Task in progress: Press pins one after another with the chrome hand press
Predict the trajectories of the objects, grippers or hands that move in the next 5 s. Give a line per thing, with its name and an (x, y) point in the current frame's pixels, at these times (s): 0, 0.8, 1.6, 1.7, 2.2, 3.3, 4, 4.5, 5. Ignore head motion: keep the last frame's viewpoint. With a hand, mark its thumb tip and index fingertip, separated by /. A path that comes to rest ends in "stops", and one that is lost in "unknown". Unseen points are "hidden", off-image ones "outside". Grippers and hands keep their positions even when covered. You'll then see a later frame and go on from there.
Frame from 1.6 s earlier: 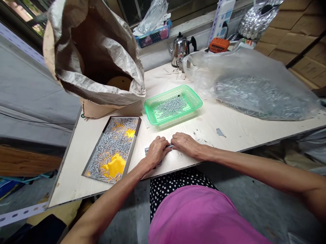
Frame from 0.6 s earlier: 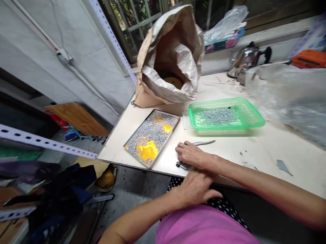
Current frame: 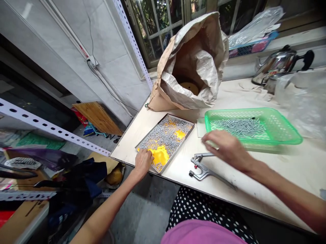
chrome hand press: (207, 169) (206, 166) (210, 168) (210, 168) (211, 168) (211, 170) (224, 171) (223, 168) (204, 166)
small silver pin: hidden (194, 162) (201, 173) (201, 173) (201, 174) (200, 177) hidden hidden hidden
left hand: (152, 157)/(151, 157) (191, 163)/(191, 165) (208, 173)/(199, 174) (207, 173)/(199, 174) (207, 176)/(199, 176) (202, 179)/(199, 180) (226, 182)/(227, 164) (227, 177)/(225, 166) (247, 206)/(243, 188)
right hand: (205, 142)/(204, 144) (219, 175)/(220, 178) (227, 178)/(223, 179) (228, 178)/(222, 179) (228, 179)/(223, 179) (224, 181)/(224, 160) (234, 185)/(230, 167) (232, 177)/(230, 167) (223, 155)/(222, 157)

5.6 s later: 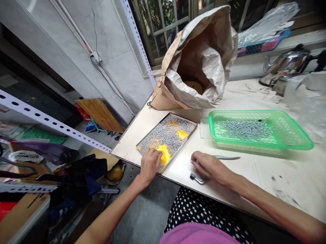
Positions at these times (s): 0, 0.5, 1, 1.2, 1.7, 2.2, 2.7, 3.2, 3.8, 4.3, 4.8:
small silver pin: hidden hidden (169, 147) (191, 159) (198, 171) (199, 173) (201, 175) (201, 174) (200, 175) (200, 173) (200, 171)
left hand: (162, 156)/(163, 155) (156, 147)/(157, 150) (173, 146)/(169, 149) (195, 161)/(189, 161) (202, 168)/(194, 173) (206, 175)/(194, 176) (211, 177)/(198, 176) (206, 175)/(198, 177) (206, 176)/(199, 177) stops
right hand: (195, 161)/(195, 164) (229, 155)/(225, 153) (207, 163)/(198, 154) (212, 166)/(206, 158) (224, 182)/(220, 181) (225, 182)/(223, 181) (233, 183)/(226, 181) stops

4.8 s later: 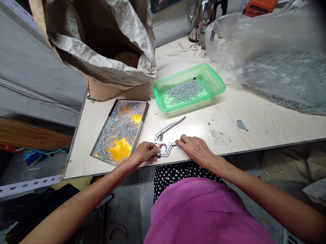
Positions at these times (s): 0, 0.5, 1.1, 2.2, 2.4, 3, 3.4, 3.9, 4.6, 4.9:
chrome hand press: (168, 142) (168, 147) (168, 147) (169, 146) (174, 141) (179, 139) (178, 142) (163, 147) (168, 138) (170, 140)
small silver pin: (159, 150) (160, 157) (160, 157) hidden hidden hidden hidden hidden hidden (156, 107)
left hand: (163, 151)/(159, 153) (163, 157)/(159, 160) (164, 158)/(158, 162) (166, 153)/(163, 147) (177, 150)/(175, 134) (181, 145)/(180, 139) (182, 142)/(178, 142) (154, 153)/(153, 153) (152, 149)/(150, 155) (155, 108)/(156, 110)
right hand: (185, 145)/(179, 146) (185, 146)/(180, 148) (179, 150)/(173, 126) (179, 149)/(177, 136) (179, 150)/(177, 135) (183, 144)/(183, 138) (181, 141)/(182, 142) (182, 152)/(176, 138) (176, 139)/(173, 140) (178, 141)/(175, 140)

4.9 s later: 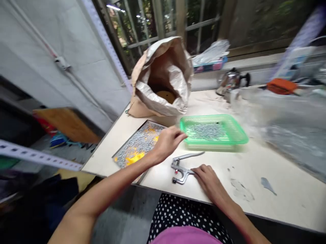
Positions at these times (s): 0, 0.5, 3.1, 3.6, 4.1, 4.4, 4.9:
chrome hand press: (185, 169) (183, 172) hidden hidden (187, 159) (185, 167) (187, 169)
small silver pin: hidden hidden hidden hidden hidden (172, 166) (177, 174)
left hand: (185, 137)/(184, 139) (129, 149)/(129, 151) unknown

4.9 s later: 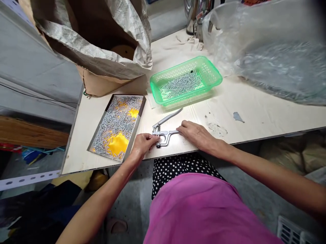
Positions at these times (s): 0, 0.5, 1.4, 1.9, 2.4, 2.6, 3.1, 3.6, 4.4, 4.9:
chrome hand press: (167, 132) (167, 131) (168, 137) (169, 138) (170, 137) (170, 137) (169, 138) (177, 133) (165, 140) (166, 140)
small silver pin: (159, 140) (159, 141) (161, 148) (162, 149) (162, 148) (162, 148) (162, 149) hidden hidden hidden
left hand: (162, 137)/(156, 143) (163, 140)/(158, 146) (164, 148)/(161, 153) (164, 149)/(161, 153) (165, 148)/(162, 152) (164, 149)/(162, 152) (162, 147)/(159, 153) (179, 140)/(178, 129) (196, 159)/(192, 144) (169, 176)/(172, 172)
right hand: (183, 131)/(181, 135) (185, 131)/(182, 135) (185, 136)/(184, 142) (174, 117)/(174, 121) (176, 140)/(172, 119) (178, 142)/(172, 119) (179, 138)/(175, 125) (184, 137)/(180, 130) (180, 122)/(182, 122) (153, 151)/(156, 152)

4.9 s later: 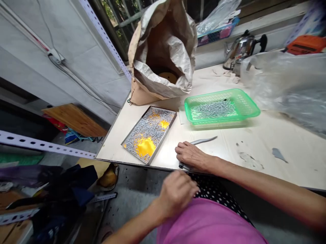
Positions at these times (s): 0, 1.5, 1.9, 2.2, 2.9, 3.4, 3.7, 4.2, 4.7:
chrome hand press: (193, 154) (196, 155) (197, 156) (196, 156) (201, 154) (205, 152) (204, 149) (189, 152) (191, 153)
left hand: (195, 187)/(197, 186) (188, 159)/(180, 163) (191, 163)/(181, 164) (191, 164)/(181, 164) (198, 165)/(201, 150) (206, 156)/(200, 152) (204, 157)/(203, 145) (222, 181)/(218, 162) (150, 141)/(152, 143)
right hand: (178, 161)/(181, 163) (206, 160)/(202, 162) (201, 163)/(199, 154) (204, 164)/(201, 140) (205, 162)/(200, 141) (209, 157)/(211, 157) (208, 155)/(209, 145) (191, 145)/(189, 145) (185, 127)/(183, 129)

